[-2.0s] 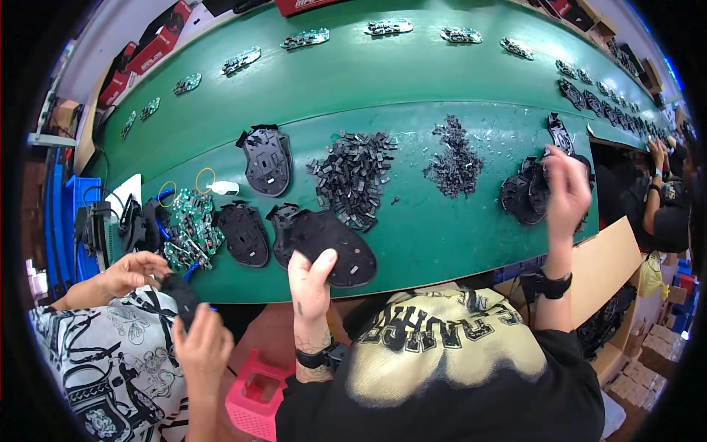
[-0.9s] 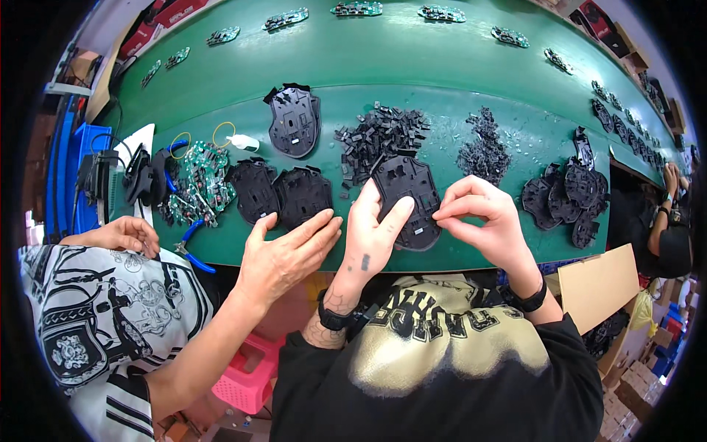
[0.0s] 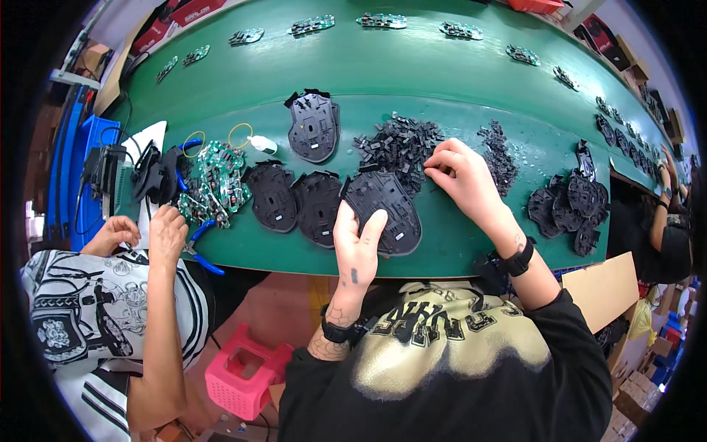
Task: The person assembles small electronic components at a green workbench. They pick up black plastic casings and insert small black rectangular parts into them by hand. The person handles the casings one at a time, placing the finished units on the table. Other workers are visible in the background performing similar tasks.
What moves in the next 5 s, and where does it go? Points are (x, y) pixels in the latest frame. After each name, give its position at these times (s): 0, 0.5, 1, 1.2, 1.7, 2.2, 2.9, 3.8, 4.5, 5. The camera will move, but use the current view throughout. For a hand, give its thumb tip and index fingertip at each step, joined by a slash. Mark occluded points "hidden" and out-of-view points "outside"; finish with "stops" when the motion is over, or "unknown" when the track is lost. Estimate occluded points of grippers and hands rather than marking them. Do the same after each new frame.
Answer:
black plastic mouse casing: (383, 210) (407, 203) (473, 188) (505, 185) (565, 140) (567, 114) (594, 122) stops
black plastic mouse casing: (583, 196) (583, 196) (583, 196) (583, 196) (583, 196) (583, 196) (583, 196) (583, 196) (568, 186) (420, 226)
left hand: (380, 211)/(374, 185) (401, 209)/(390, 177) (475, 201)/(453, 153) (507, 198)/(488, 150) (508, 191)/(493, 151) (382, 232)/(369, 204) (486, 261)/(495, 250) (486, 261)/(493, 256) (562, 186)/(553, 164) (416, 207)/(413, 189)
right hand: (431, 173)/(433, 166) (463, 195)/(460, 185) (494, 186)/(497, 178) (524, 183)/(519, 174) (572, 135)/(566, 131) (567, 108)/(566, 102) (575, 295)/(562, 290) (457, 305)/(453, 307) (479, 255)/(476, 252) (489, 260)/(494, 246)

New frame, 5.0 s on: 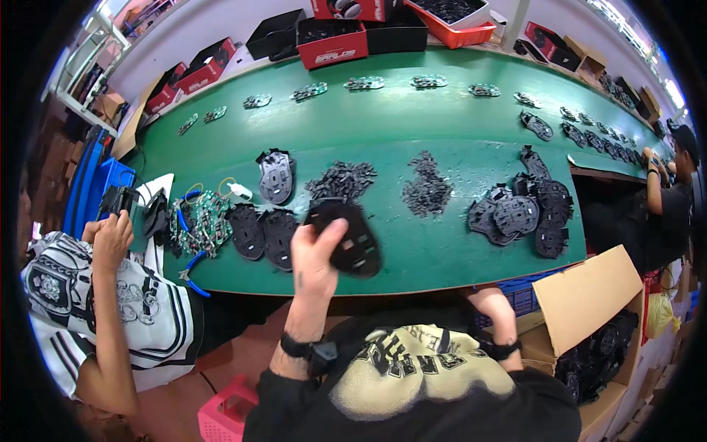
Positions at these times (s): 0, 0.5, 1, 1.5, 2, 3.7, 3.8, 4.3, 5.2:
black plastic mouse casing: (346, 236) (326, 259) (342, 233) (363, 215) (375, 204) (345, 200) (357, 193) (421, 173) (517, 123)
left hand: (341, 220)/(340, 209) (321, 254)/(322, 238) (342, 231)/(337, 216) (366, 212)/(363, 198) (377, 203)/(372, 190) (345, 211)/(333, 193) (362, 206)/(343, 187) (421, 193)/(402, 173) (343, 235)/(346, 227)
right hand: (462, 286)/(466, 274) (380, 219)/(379, 209) (389, 228)/(392, 222) (399, 229)/(397, 222) (407, 228)/(404, 218) (393, 177)/(391, 172) (403, 175)/(398, 164) (429, 182)/(430, 175) (516, 120)/(516, 116)

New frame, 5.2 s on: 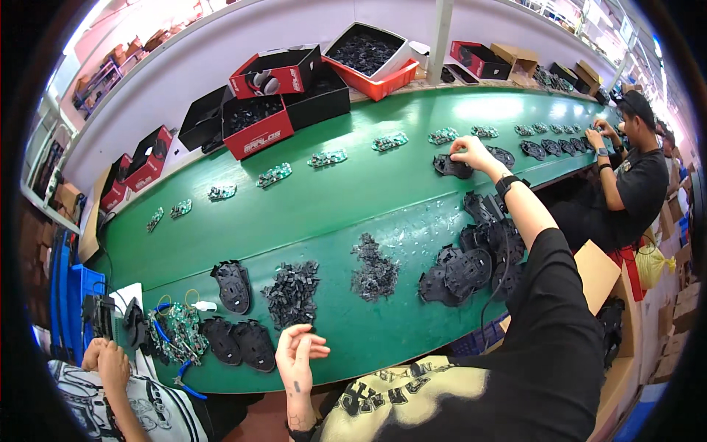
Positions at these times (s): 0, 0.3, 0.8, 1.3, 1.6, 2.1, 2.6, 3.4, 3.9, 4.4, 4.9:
black plastic mouse casing: (481, 207) (481, 207) (481, 188) (355, 335) (333, 354) (333, 351) (331, 347) (328, 340) (329, 340) (311, 335) (299, 339)
left hand: (306, 336)/(307, 326) (388, 308)/(395, 296) outside (348, 353)/(344, 307) (336, 352)/(334, 335) (337, 350)/(334, 329) (335, 346)/(333, 327) (331, 334)/(327, 318) (334, 332)/(330, 317) (315, 332)/(309, 314) (303, 333)/(300, 320)
right hand: (452, 157)/(452, 152) (457, 165)/(460, 159) (480, 174)/(477, 159) (362, 316)/(363, 294) (399, 299)/(402, 289) (401, 291)/(403, 285) (407, 291)/(408, 286) (364, 346)/(359, 340) (361, 345)/(357, 341) (332, 316)/(333, 309) (337, 264)/(339, 258)

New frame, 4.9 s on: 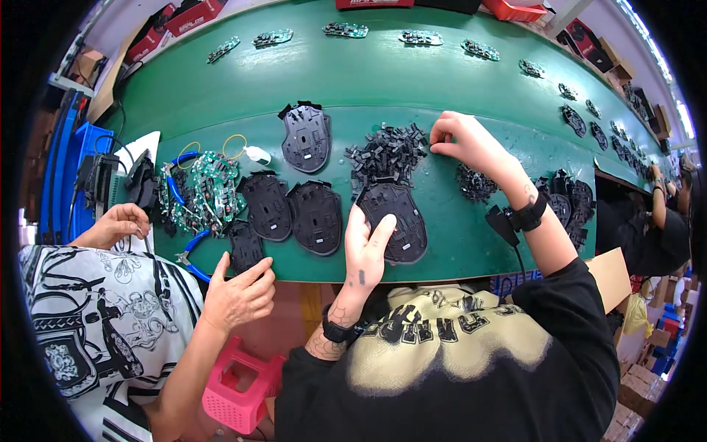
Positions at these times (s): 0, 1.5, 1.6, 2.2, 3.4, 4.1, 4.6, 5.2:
black plastic mouse casing: (393, 221) (466, 195) (466, 195) (465, 197) (426, 68) hidden hidden hidden
black plastic mouse casing: hidden hidden hidden (542, 209) (542, 209) (542, 209) (542, 209) (527, 211)
left hand: (390, 215)/(387, 198) (466, 193)/(450, 163) (467, 193)/(452, 163) (468, 194)/(450, 165) (420, 68)/(422, 63) (606, 274)/(605, 269) unknown
right hand: (437, 148)/(440, 143) (487, 189)/(480, 180) (489, 188)/(481, 180) (490, 188)/(484, 182) (500, 234)/(502, 230) (504, 236)/(508, 236) (537, 240)/(540, 235) (549, 236)/(552, 231)

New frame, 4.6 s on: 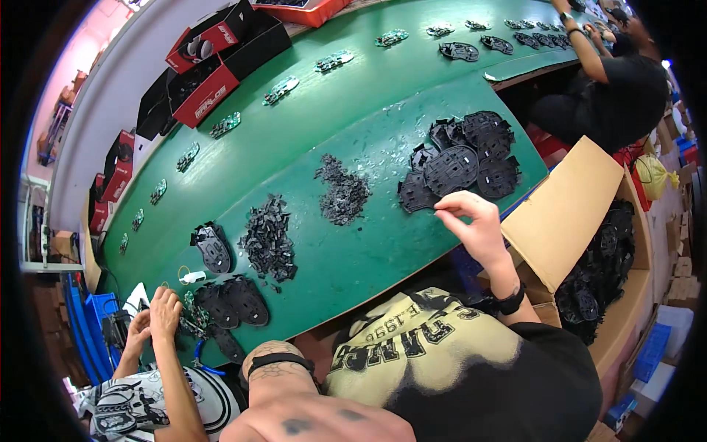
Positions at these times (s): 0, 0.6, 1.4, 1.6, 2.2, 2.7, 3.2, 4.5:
black plastic mouse casing: (416, 194) (420, 189) (288, 262) (285, 283) (291, 260) (290, 259) (302, 258) (339, 243)
left hand: outside (415, 194)/(392, 175) (284, 253)/(267, 236) (275, 268)/(274, 259) (276, 254)/(273, 244) (279, 253)/(274, 242) (293, 250)/(286, 239) (332, 244)/(312, 229)
right hand: (443, 213)/(442, 205) (463, 196)/(463, 189) (388, 200)/(388, 195) (377, 181)/(375, 175) (324, 257)/(318, 253) (325, 262)/(315, 258) (334, 260)/(325, 251) (379, 214)/(369, 204)

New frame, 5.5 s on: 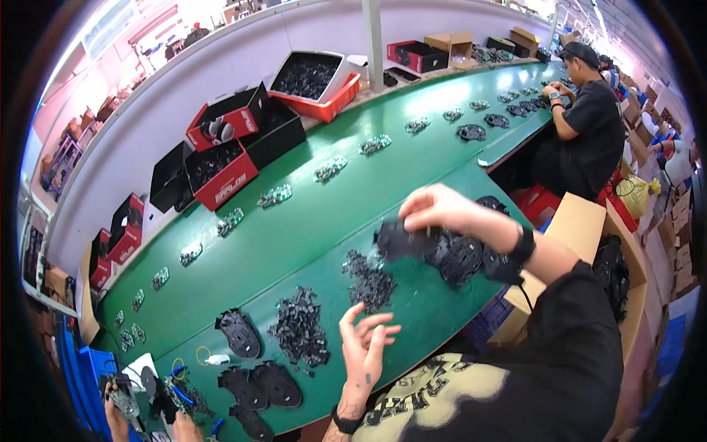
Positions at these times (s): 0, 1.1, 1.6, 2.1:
black plastic mouse casing: (404, 240) (443, 145) stops
black plastic mouse casing: (492, 208) (494, 217) (495, 222) (452, 183)
left hand: (381, 327)/(361, 307) (359, 337)/(353, 321) (352, 350)/(345, 334) (361, 349)/(354, 329)
right hand: (410, 225)/(404, 217) (492, 206)/(489, 193) (494, 215)/(487, 199) (465, 195)/(468, 186)

